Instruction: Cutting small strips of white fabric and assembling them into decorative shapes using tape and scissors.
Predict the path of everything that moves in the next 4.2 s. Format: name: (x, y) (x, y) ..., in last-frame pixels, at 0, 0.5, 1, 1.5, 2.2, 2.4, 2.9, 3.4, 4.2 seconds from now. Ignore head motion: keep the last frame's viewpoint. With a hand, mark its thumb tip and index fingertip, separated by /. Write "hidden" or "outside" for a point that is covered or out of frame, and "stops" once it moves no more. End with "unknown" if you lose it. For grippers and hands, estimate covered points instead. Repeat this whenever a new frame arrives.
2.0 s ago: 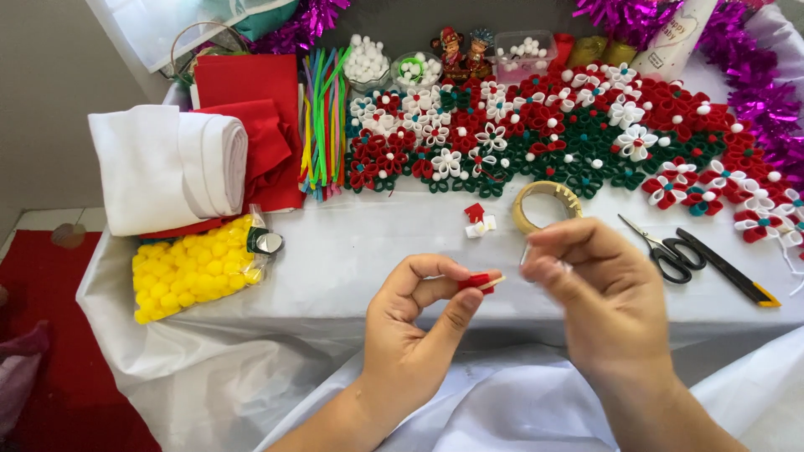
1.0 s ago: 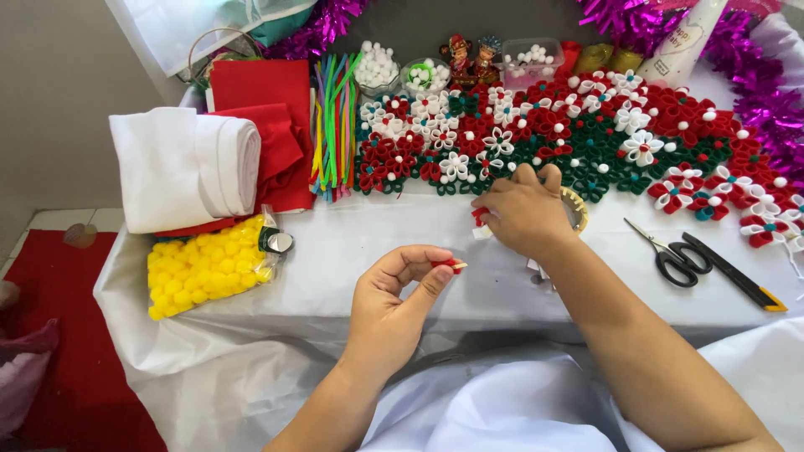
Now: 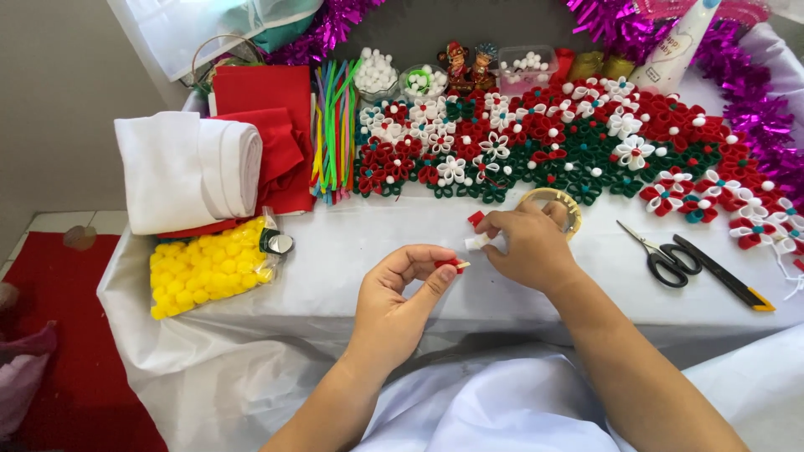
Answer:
red folded fabric petal: (448, 265) (459, 271) (463, 291) (493, 337) (503, 349) (497, 347) (487, 351) (478, 345) (495, 334)
white folded fabric petal: hidden hidden (515, 230) (540, 326) (527, 346) (524, 348) (518, 343) (501, 337) (504, 331)
left hand: (457, 267)/(457, 255) (465, 274)/(464, 262) (470, 292)/(469, 276) (502, 340)/(498, 328) (516, 361)/(507, 344) (513, 358)/(502, 342) (510, 360)/(483, 321) (498, 344)/(473, 307) (505, 359)/(495, 334)
right hand: (492, 250)/(481, 234) (487, 253)/(486, 243) (512, 240)/(508, 214) (560, 330)/(558, 318) (541, 355)/(544, 348) (540, 357)/(541, 350) (521, 361)/(534, 334) (520, 352)/(520, 310) (517, 354)/(548, 307)

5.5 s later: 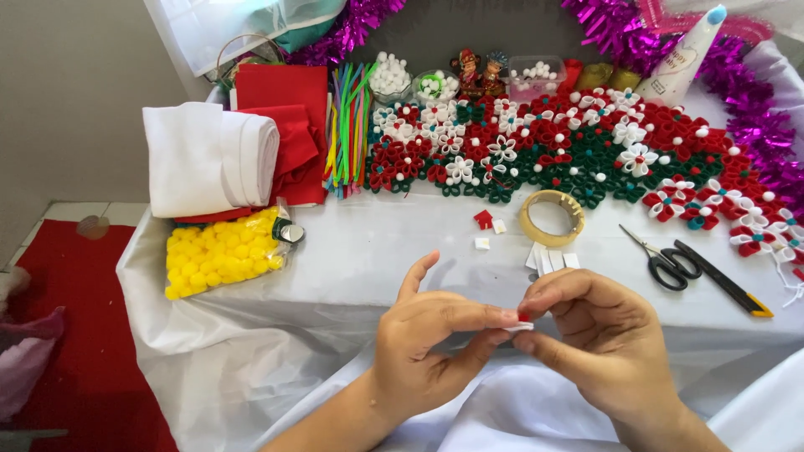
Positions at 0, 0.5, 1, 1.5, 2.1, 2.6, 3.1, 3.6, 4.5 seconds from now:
red folded fabric petal: (521, 318) (510, 315) (471, 271) (436, 248) stops
white folded fabric petal: (519, 326) (511, 320) (478, 273) (440, 250) stops
left hand: (502, 327)/(506, 321) (508, 326)/(509, 309) (472, 276)/(473, 269) (438, 252)/(438, 245) stops
right hand: (521, 339)/(532, 311) (520, 326)/(523, 319) (551, 245)/(557, 225) (560, 204)/(563, 174) (599, 177)/(605, 158) (593, 212)/(593, 225) (581, 204)/(583, 213) (584, 201)/(589, 210) (575, 204)/(582, 214)

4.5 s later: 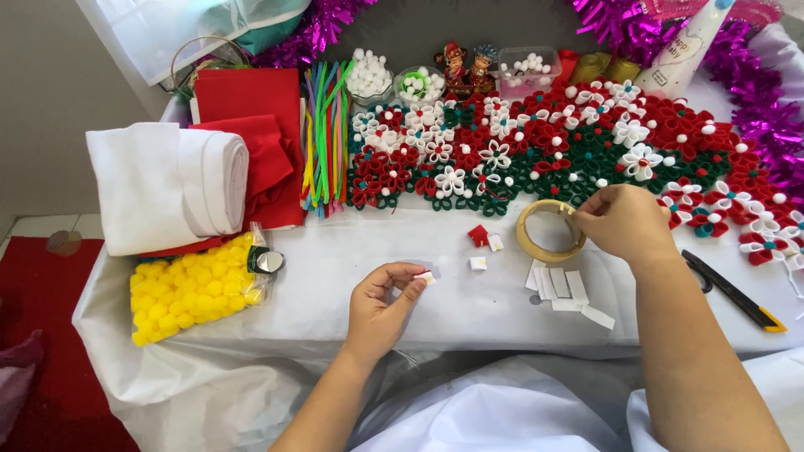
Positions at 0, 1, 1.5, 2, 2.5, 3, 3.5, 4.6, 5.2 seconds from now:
red folded fabric petal: (422, 272) (510, 338) (523, 356) (524, 361) (494, 345) (466, 330) (463, 317) (491, 357) (485, 359)
white folded fabric petal: (426, 277) (515, 347) (527, 365) (528, 372) (482, 350) (469, 340) (467, 326) (497, 366) (490, 370)
red folded fabric petal: (480, 239) (480, 239) (480, 239) (480, 239) (480, 239) (483, 241) (483, 245) (525, 362) (516, 371)
left hand: (422, 282)/(424, 272) (510, 356)/(505, 347) (528, 378)/(520, 368) (523, 380)/(516, 366) (470, 350)/(470, 349) (481, 345)/(473, 328) (475, 331)/(474, 310) (507, 372)/(496, 348) (501, 376)/(490, 351)
right hand: (575, 216)/(582, 225) (538, 352)/(536, 352) (543, 363)/(550, 367) (587, 365)/(577, 330) (513, 270)/(515, 257) (494, 251)/(481, 238) (494, 257)/(490, 249) (534, 366)/(541, 356) (523, 374)/(535, 363)

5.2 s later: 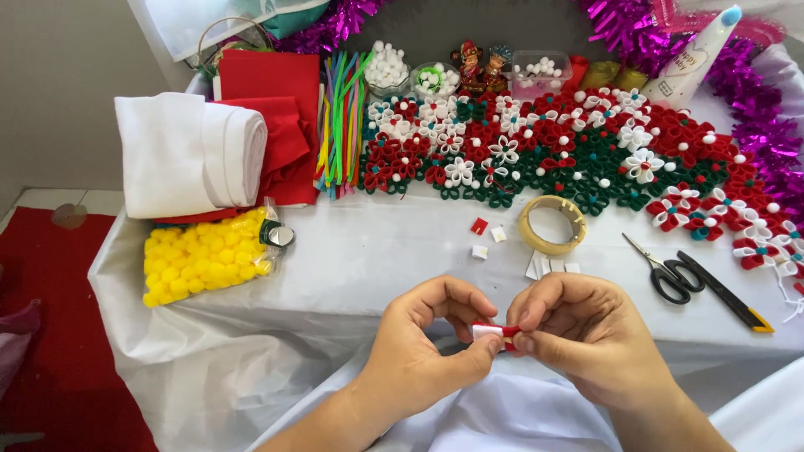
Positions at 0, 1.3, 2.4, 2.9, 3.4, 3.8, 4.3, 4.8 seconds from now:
red folded fabric petal: (484, 324) (475, 315) (523, 315) (536, 331) (534, 345) (529, 351) (505, 331) (461, 292)
white folded fabric petal: (487, 334) (483, 321) (527, 321) (534, 336) (534, 351) (527, 356) (505, 334) (462, 298)
red folded fabric petal: (511, 336) (512, 323) (564, 337) (577, 349) (591, 358) (574, 366) (526, 329) (485, 281)
left hand: (498, 339)/(488, 317) (495, 333)/(470, 285) (508, 333)/(514, 323) (534, 370)/(525, 329) (522, 356)/(523, 332) (521, 364)/(520, 341) (496, 337)/(494, 324) (461, 303)/(456, 295)
right hand: (518, 340)/(529, 331) (517, 326)/(545, 304) (520, 345)/(568, 324) (540, 348)/(573, 317) (537, 368)/(572, 326) (536, 365)/(569, 334) (534, 352)/(554, 295) (594, 209)/(593, 206)

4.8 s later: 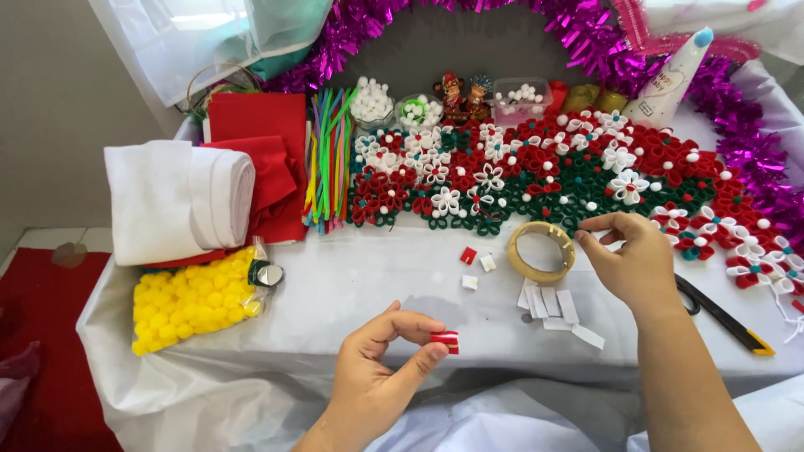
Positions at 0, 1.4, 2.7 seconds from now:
red folded fabric petal: (443, 334) (458, 330) (501, 376)
white folded fabric petal: (445, 340) (460, 335) (501, 380)
red folded fabric petal: (445, 347) (459, 343) (498, 386)
left hand: (444, 346)/(438, 336) (455, 340)/(455, 325) (498, 400)/(488, 380)
right hand: (581, 234)/(581, 230) (556, 226)/(555, 224) (523, 393)/(518, 395)

